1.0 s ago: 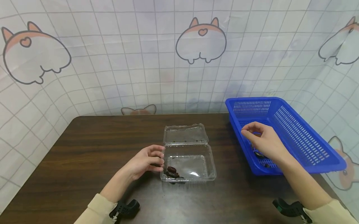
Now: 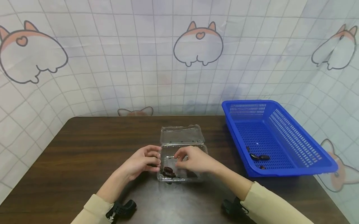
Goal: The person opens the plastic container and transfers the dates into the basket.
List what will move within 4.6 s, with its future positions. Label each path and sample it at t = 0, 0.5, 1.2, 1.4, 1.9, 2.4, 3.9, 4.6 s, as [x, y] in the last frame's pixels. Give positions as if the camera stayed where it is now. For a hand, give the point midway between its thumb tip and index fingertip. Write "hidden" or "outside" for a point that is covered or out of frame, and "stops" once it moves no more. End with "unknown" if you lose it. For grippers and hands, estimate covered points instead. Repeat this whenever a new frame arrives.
dark red date: [168, 170] [168, 170] [168, 168] [168, 168] [170, 166] [175, 157] [250, 132] [250, 147]
right hand: [174, 160] [168, 164] [168, 166] [170, 167] [171, 163] [176, 156] [246, 129] [237, 129]

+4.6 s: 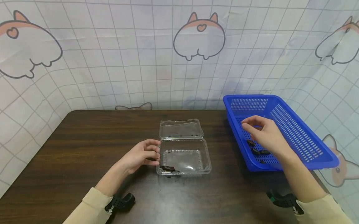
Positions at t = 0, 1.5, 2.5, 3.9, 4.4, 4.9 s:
dark red date: [168, 168] [168, 168] [169, 164] [219, 127] [239, 125] [250, 131]
right hand: [238, 124] [171, 163] [172, 164] [219, 129] [239, 127] [249, 132]

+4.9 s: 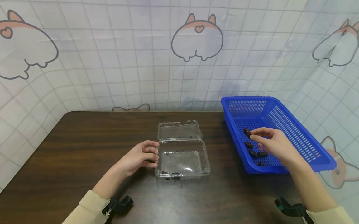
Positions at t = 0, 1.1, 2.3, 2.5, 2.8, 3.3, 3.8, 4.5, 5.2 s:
dark red date: [248, 133] [255, 150] stops
dark red date: [176, 174] [176, 174] [176, 174] [176, 174] [176, 174] [176, 174] [175, 171] [175, 161] [184, 145]
right hand: [247, 134] [186, 154] [175, 171] [175, 171] [176, 170] [174, 170] [175, 169] [175, 159] [183, 143]

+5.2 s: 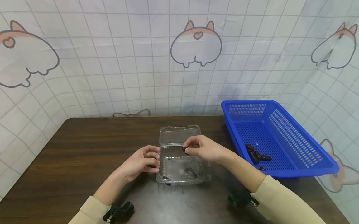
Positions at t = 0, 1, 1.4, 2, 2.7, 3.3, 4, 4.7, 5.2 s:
dark red date: [185, 150] [212, 134] [223, 133] [237, 134] [247, 137] [250, 150] stops
right hand: [184, 148] [210, 132] [220, 131] [234, 131] [244, 134] [243, 137] [202, 148] [175, 165] [169, 172]

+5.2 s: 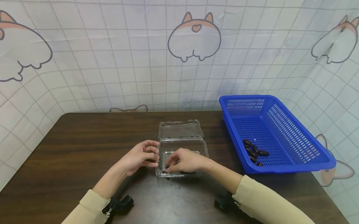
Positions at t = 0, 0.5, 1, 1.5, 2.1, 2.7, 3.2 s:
dark red date: [165, 172] [166, 172] [166, 172] [168, 171] [179, 161] [198, 143] [229, 131]
right hand: [167, 168] [166, 170] [167, 170] [170, 169] [178, 159] [197, 140] [225, 129]

